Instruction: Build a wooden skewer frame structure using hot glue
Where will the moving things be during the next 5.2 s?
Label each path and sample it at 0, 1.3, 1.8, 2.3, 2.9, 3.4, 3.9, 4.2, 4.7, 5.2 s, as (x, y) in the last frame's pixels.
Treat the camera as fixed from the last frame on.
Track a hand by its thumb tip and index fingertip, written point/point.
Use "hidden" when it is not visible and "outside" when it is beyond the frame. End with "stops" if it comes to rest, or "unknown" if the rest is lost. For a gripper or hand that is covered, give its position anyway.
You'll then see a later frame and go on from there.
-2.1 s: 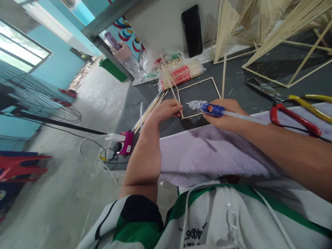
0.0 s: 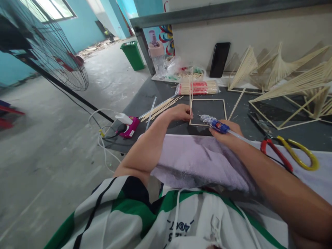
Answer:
wooden skewer: hidden hidden hidden (168, 100) (178, 104) (181, 99) stops
left hand: (191, 120)/(191, 119) (169, 110)/(170, 108) unknown
right hand: (211, 129)/(212, 130) (211, 129)/(213, 131) (211, 129)/(212, 130) (211, 128)/(212, 130) (212, 129)/(214, 131) (210, 130)/(214, 134) (210, 131)/(215, 135) (210, 131)/(214, 135) (212, 132)/(216, 137) (213, 133)/(218, 137)

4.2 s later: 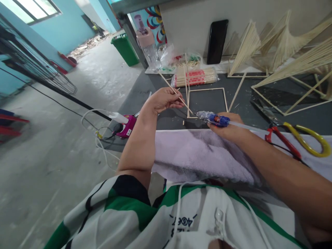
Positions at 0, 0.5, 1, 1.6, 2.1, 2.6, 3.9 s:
wooden skewer: (176, 93) (176, 93) (176, 93) (175, 93) (179, 93) (185, 92) (188, 94)
left hand: (182, 95)/(182, 97) (182, 95)/(182, 98) (181, 94)/(181, 97) (181, 95)/(181, 97) (182, 92)/(182, 94) (190, 97)/(189, 98) (191, 106)/(191, 108)

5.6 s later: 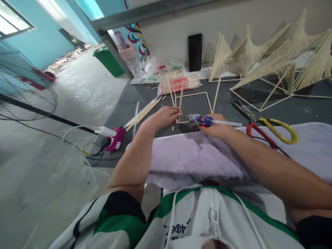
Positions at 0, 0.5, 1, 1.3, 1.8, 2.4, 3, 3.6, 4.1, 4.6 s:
blue hot glue gun: (202, 120) (200, 124) (199, 124) (199, 123) (197, 125) (193, 128) (198, 120) (205, 114) (205, 113) (200, 125)
right hand: (200, 125)/(202, 129) (199, 128)/(202, 131) (199, 128)/(202, 131) (198, 128)/(200, 131) (197, 130)/(198, 130) (195, 130)/(198, 131) (200, 124)/(200, 125) (204, 118)/(206, 121) (204, 119)/(204, 121) (201, 128)/(202, 130)

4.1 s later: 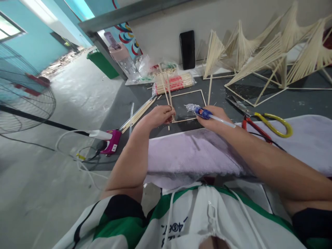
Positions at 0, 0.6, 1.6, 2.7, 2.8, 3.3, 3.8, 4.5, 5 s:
blue hot glue gun: (200, 111) (195, 123) (206, 113) (227, 94) (218, 100) (207, 106) (209, 106) (207, 106) (205, 108)
wooden skewer: (170, 99) (170, 98) (172, 99) (175, 98) (175, 99) (176, 99) (178, 99) stops
right hand: (199, 117)/(200, 119) (197, 127)/(198, 128) (200, 117)/(201, 116) (210, 102)/(214, 107) (207, 104)/(212, 109) (201, 113)/(201, 109) (201, 113)/(202, 110) (201, 113)/(201, 110) (200, 114)/(202, 114)

